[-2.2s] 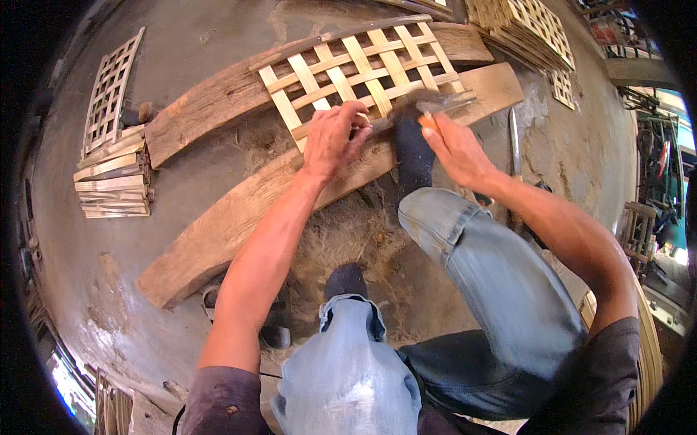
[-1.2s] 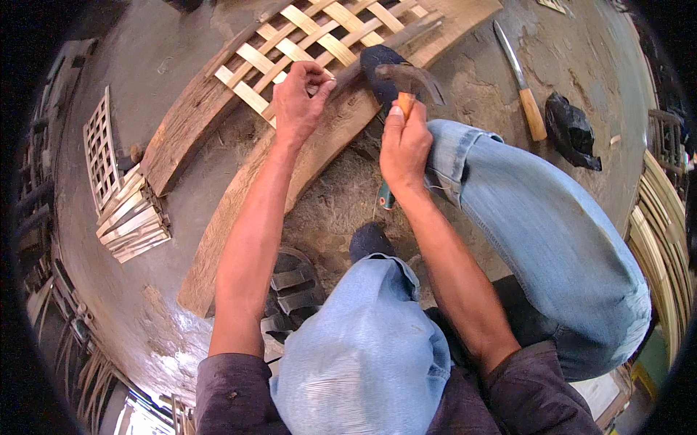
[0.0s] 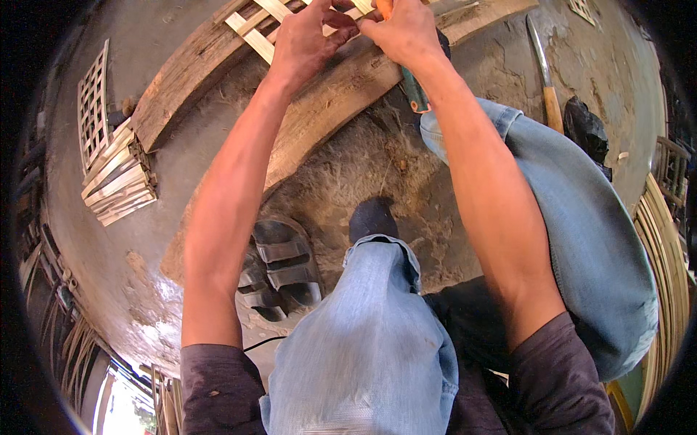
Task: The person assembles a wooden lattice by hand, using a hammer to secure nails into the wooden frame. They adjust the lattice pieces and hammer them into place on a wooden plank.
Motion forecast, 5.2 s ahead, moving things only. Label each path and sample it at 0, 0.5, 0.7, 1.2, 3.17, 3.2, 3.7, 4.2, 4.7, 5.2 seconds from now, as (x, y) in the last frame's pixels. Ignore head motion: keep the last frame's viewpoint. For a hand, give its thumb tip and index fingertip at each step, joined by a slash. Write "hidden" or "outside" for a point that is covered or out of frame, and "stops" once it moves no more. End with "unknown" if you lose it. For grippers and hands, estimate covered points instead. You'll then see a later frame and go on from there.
claw hammer with orange and teal handle: (392, 27) (388, 30) (387, 31) (385, 31) (404, 45) (404, 42) (403, 62) (399, 43) (396, 42) (385, 50)
woven bamboo lattice panel with dark edge strips: (285, 13) (278, 20) (279, 19) (277, 21) (341, 3) (341, 1) outside stops
left hand: (347, 30)/(342, 3) (342, 37)/(342, 12) (341, 38)/(344, 13) (346, 38)/(347, 16) (355, 50)/(347, 28) (354, 51)/(347, 30) (346, 62)/(340, 52) stops
right hand: (362, 19)/(379, 4) (361, 28)/(379, 15) (361, 29)/(379, 16) (361, 29)/(378, 18) (388, 42)/(399, 45) (389, 42)/(399, 45) (395, 65)/(401, 65) (389, 48)/(401, 48) (388, 47)/(404, 48) (375, 57)/(392, 55)

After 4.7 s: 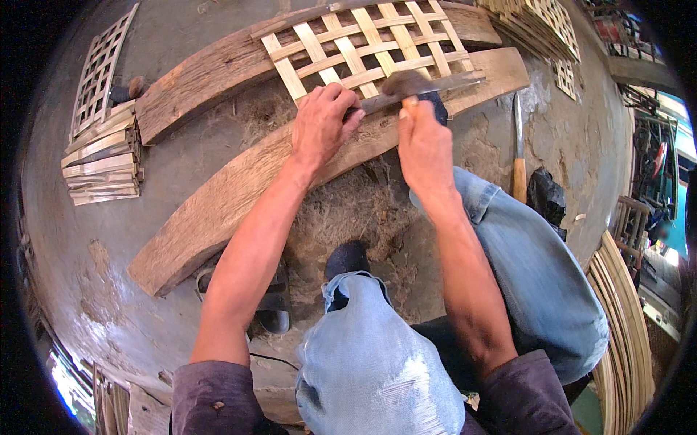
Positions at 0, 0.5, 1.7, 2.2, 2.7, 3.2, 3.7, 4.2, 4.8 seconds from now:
claw hammer with orange and teal handle: (409, 109) (398, 114) (407, 110) (404, 114) (398, 124) (375, 140) (371, 131) (370, 127) (371, 123)
left hand: (360, 113)/(355, 104) (359, 114)/(354, 101) (362, 117)/(355, 107) (360, 111)/(351, 105) (360, 112)/(351, 104) (353, 112)/(349, 104) (347, 113)/(349, 100) stops
right hand: (402, 113)/(414, 116) (389, 118)/(402, 120) (401, 115)/(411, 115) (396, 116)/(405, 115) (390, 127)/(401, 124) (371, 148)/(383, 141) (376, 138)/(383, 137) (372, 136)/(382, 137) (375, 131)/(384, 132)

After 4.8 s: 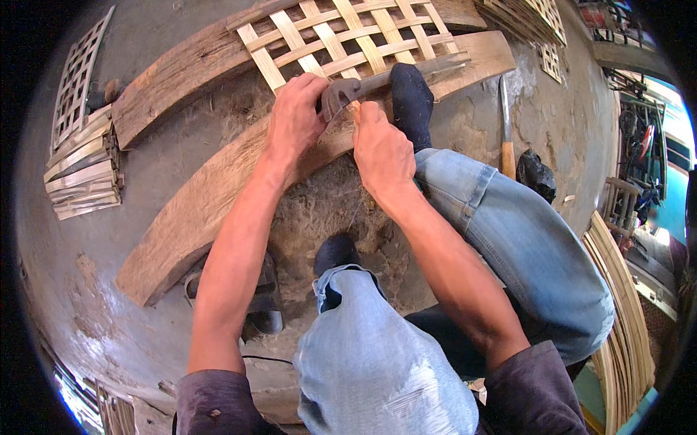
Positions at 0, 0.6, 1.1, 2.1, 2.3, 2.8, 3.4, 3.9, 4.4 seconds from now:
claw hammer with orange and teal handle: (355, 111) (381, 106) (380, 104) (406, 99) (392, 88) (389, 99) (382, 86) (446, 37) (461, 176)
left hand: (326, 106)/(328, 86) (334, 106)/(329, 97) (337, 103)/(330, 94) (335, 104)/(326, 98) (335, 101)/(327, 95) (337, 103)/(327, 98) (335, 104)/(325, 98) (336, 98)/(330, 91) (185, 86)/(181, 80)
right hand: (359, 119)/(368, 120) (373, 112)/(387, 107) (372, 112)/(385, 108) (377, 100)/(392, 104) (376, 91)/(392, 95) (370, 104)/(384, 106) (370, 91)/(385, 94) (434, 39)/(443, 44) (453, 175)/(457, 165)

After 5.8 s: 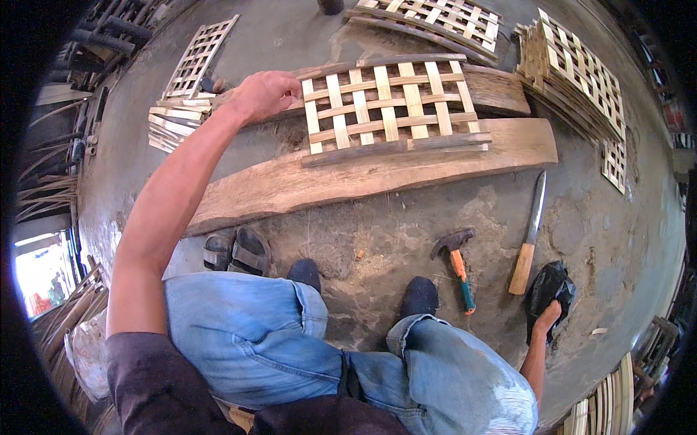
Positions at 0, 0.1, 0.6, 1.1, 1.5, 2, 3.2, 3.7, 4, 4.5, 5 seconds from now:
left hand: (290, 98)/(289, 95) (287, 99)/(287, 96) (282, 101)/(281, 99) (289, 102)/(289, 99) (371, 123)/(369, 120) (417, 158)/(415, 146) (414, 154)/(415, 132) (418, 152)/(419, 132) (421, 153)/(422, 132) (420, 149)/(419, 130) (417, 146)/(414, 130)
right hand: (553, 301)/(549, 307) (554, 303)/(550, 307) (553, 304)/(554, 296) (569, 322)/(578, 311) (469, 145)/(467, 137) (435, 145)/(435, 140) (430, 148)/(430, 140) (434, 147)/(430, 139) (434, 148)/(430, 139) (436, 147)/(431, 141) (508, 145)/(508, 139)

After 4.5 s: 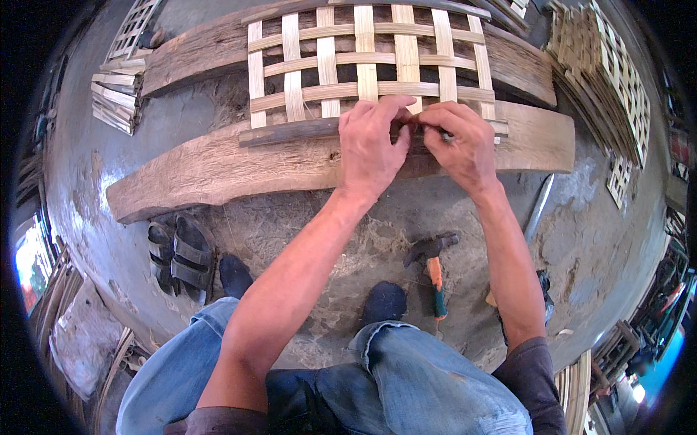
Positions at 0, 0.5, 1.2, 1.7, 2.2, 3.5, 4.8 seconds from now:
woven bamboo lattice panel with dark edge strips: (370, 70) (373, 68) (378, 69) (377, 77) (391, 70) (385, 61) (397, 62)
left hand: (405, 127)/(408, 102) (401, 121)/(401, 100) (402, 119)/(397, 98) (397, 120)/(395, 96) (391, 117)/(386, 96) (383, 105)/(379, 82) (445, 128)/(458, 106)
right hand: (428, 129)/(423, 119) (518, 137)/(519, 128) (494, 117)/(495, 116) (488, 150)/(500, 113) (480, 135)/(493, 110) (482, 138)/(489, 106) (502, 131)/(502, 116)

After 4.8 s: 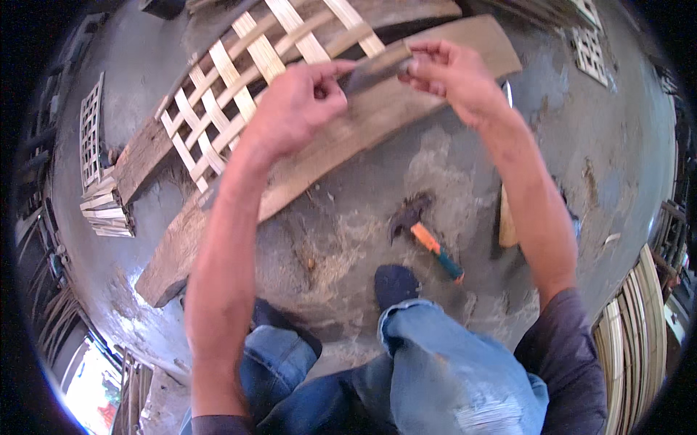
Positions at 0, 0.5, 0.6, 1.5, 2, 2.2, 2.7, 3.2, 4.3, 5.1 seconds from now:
woven bamboo lattice panel with dark edge strips: (267, 74) (242, 78) (238, 81) (263, 99) (255, 96) (255, 96) (256, 94) (260, 93) (258, 97) (254, 92)
left hand: (343, 100)/(352, 70) (343, 98)/(359, 71) (344, 99)/(359, 71) (186, 169)/(180, 148) (199, 148)/(190, 123) (215, 129)/(208, 108) (236, 120)/(237, 114) (253, 111)/(252, 106) (233, 106)/(230, 97) (305, 105)/(300, 97)
right hand: (411, 66)/(409, 52) (401, 60)/(395, 54) (402, 61)/(397, 55) (409, 51)/(409, 42) (395, 90)/(363, 72) (393, 91)/(365, 72) (424, 51)/(420, 38) (402, 64)/(391, 51) (403, 88)/(376, 75) (400, 90)/(374, 78)

